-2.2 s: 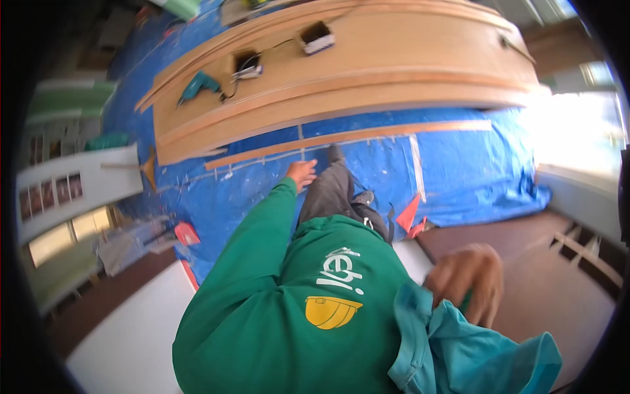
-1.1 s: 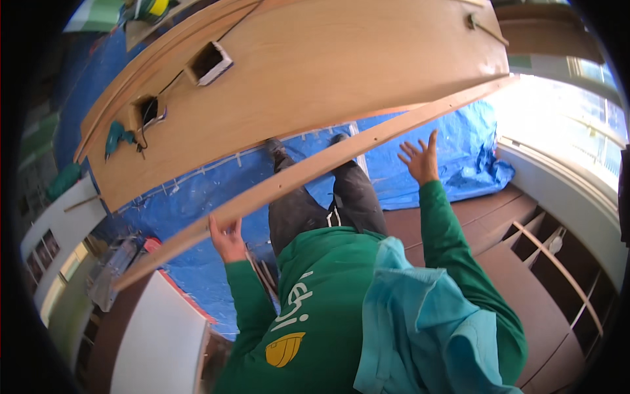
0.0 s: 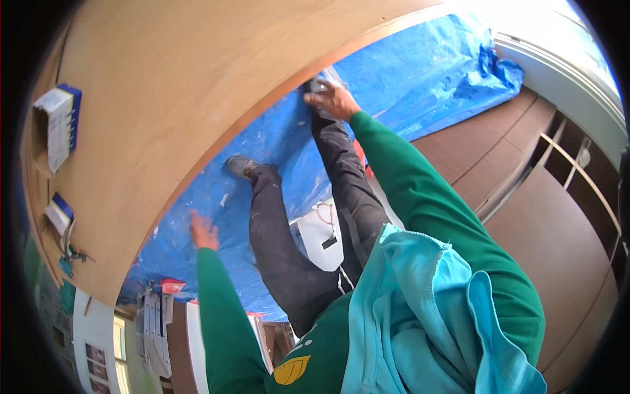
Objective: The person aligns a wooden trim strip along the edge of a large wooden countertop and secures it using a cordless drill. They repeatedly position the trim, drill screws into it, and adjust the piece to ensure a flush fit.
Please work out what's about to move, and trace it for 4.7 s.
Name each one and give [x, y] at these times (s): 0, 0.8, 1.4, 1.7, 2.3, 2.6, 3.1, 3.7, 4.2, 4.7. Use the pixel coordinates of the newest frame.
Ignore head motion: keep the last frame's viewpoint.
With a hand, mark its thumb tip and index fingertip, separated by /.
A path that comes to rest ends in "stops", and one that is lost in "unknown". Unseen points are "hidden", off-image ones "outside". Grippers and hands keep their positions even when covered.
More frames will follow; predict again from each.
long wooden trim strip: hidden hidden hidden hidden hidden [58, 70] [105, 8] outside hidden hidden
left hand: [199, 217]/[202, 217] [274, 242]/[277, 238] [220, 175]/[212, 174] [152, 49]/[125, 62] [155, 17]/[120, 45] [161, 19]/[122, 47] [155, 31]/[118, 58] [149, 35]/[111, 58] [154, 24]/[115, 51] [127, 26]/[123, 42]
right hand: [308, 98]/[312, 91] [430, 103]/[431, 99] [387, 86]/[389, 56] outside unknown

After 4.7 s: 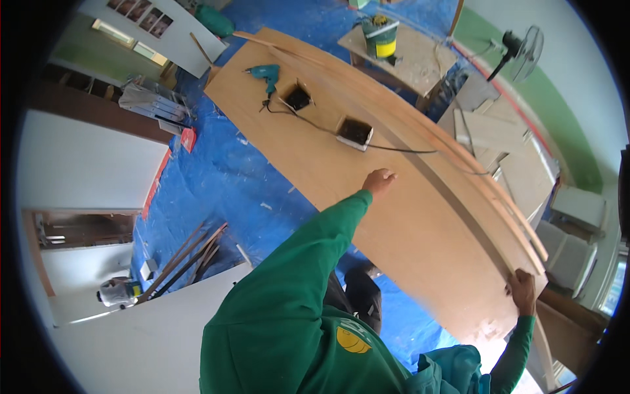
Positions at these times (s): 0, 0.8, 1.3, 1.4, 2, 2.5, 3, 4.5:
long wooden trim strip: [433, 177] [437, 268] [452, 280] [455, 287] [444, 317] [407, 303] [350, 258] [336, 217]
black power cord: [408, 151] [352, 224] [352, 224] [352, 224] [335, 220] [356, 198] stops
left hand: [395, 178]/[389, 169] [390, 160]/[397, 165] [430, 216]/[433, 217] [437, 230]/[442, 232] [434, 308]/[435, 320] [390, 285]/[393, 291] [320, 218]/[321, 215] [296, 174]/[291, 172]
right hand: [509, 275]/[511, 284] [479, 388]/[485, 385] outside outside unknown

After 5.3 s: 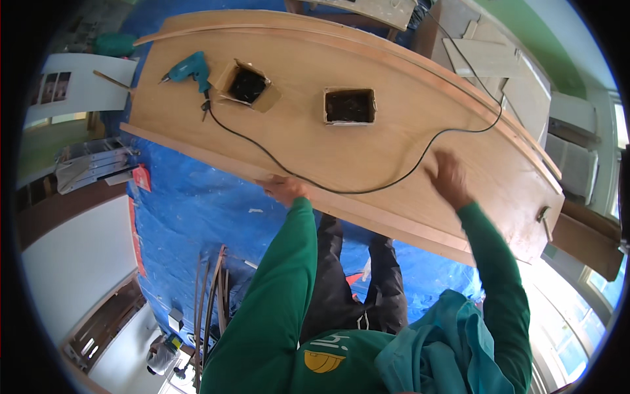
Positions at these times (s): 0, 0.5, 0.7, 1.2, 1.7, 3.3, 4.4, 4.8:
long wooden trim strip: [325, 202] [362, 202] stops
long wooden trim strip: [399, 61] [375, 48] [368, 41] [344, 110] [384, 197] [306, 227] [401, 235] [366, 217]
black power cord: [379, 188] [379, 188] [379, 188] [375, 186] [458, 212] [453, 188] [425, 184] [425, 184]
left hand: [275, 177]/[255, 183] [277, 180]/[259, 188] [280, 179]/[263, 187] [284, 169]/[265, 174] [229, 194]/[241, 176] [49, 214]/[45, 214] [262, 196]/[260, 186] [290, 182]/[280, 185]
right hand: [423, 167]/[432, 149] [420, 66]/[427, 56] [405, 47]/[414, 38] [409, 145]/[419, 132] [337, 218]/[351, 205] [499, 228]/[486, 222] [501, 258]/[497, 252] [496, 259]/[503, 249]

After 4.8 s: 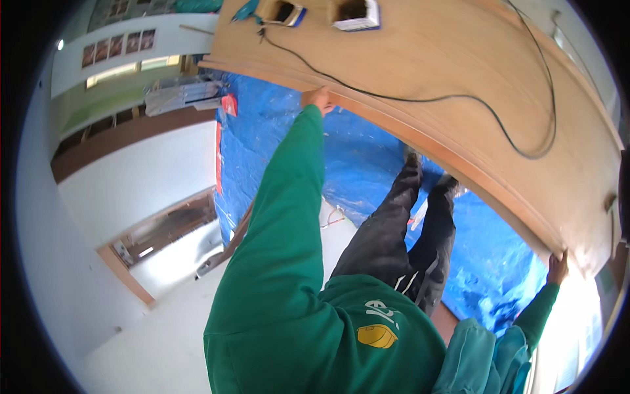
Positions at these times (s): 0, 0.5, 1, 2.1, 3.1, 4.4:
long wooden trim strip: [404, 130] [402, 115] [398, 110] [354, 99] [249, 69] [231, 56]
left hand: [333, 86]/[329, 91] [342, 87]/[344, 94] [347, 85]/[348, 94] [360, 90]/[355, 101] [225, 104]/[229, 101] [219, 57]/[222, 53]
right hand: [553, 258]/[565, 249] [557, 229]/[572, 230] [518, 205]/[526, 190] [400, 138]/[410, 113] [243, 80]/[244, 66] [249, 64]/[251, 58]

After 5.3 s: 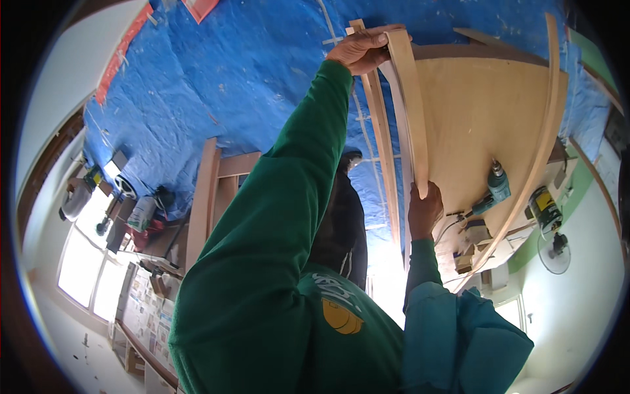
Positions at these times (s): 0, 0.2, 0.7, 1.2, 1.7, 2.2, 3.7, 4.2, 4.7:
long wooden trim strip: [422, 187] [424, 185] [420, 186] [426, 205] [450, 230] [470, 309] [401, 348] [399, 356] [399, 356]
left hand: [384, 35]/[399, 27] [387, 35]/[402, 28] [376, 38]/[393, 28] [396, 53]/[388, 25] [373, 34]/[363, 14] [372, 14]/outside [406, 274]/[413, 270] [392, 271]/[398, 267] [404, 292]/[408, 289]
right hand: [415, 185]/[426, 182] [416, 186]/[427, 183] [413, 187]/[426, 182] [409, 184]/[420, 180] [401, 179]/[412, 173] [407, 179]/[424, 175] [299, 263]/[295, 259] [374, 367]/[376, 365] [387, 355]/[389, 352]

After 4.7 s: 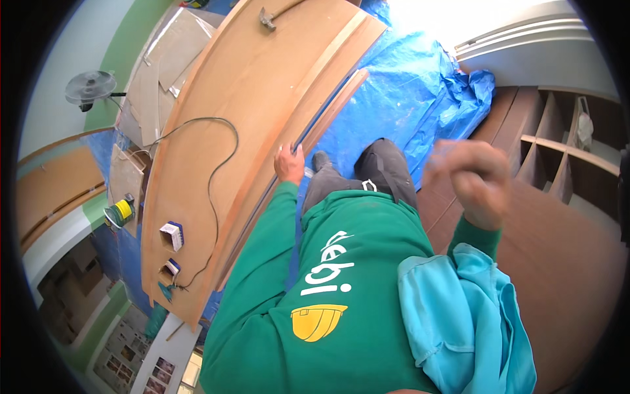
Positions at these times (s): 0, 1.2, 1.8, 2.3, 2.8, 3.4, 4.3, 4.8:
long wooden trim strip: [258, 164] [306, 116] [295, 140] [283, 153] [269, 151] [257, 180] [261, 181] [268, 180]
left hand: [300, 148]/[292, 143] [337, 66]/[328, 51] [343, 58]/[334, 50] [345, 50]/[336, 47] [279, 138]/[281, 156] [256, 161]/[264, 174] stops
right hand: [454, 184]/[437, 172] [368, 24]/[360, 17] [366, 27]/[366, 20] [369, 20]/[369, 14] [366, 15]/[366, 8] [370, 14]/[373, 9] [353, 16]/[354, 10] [357, 14]/[358, 8]

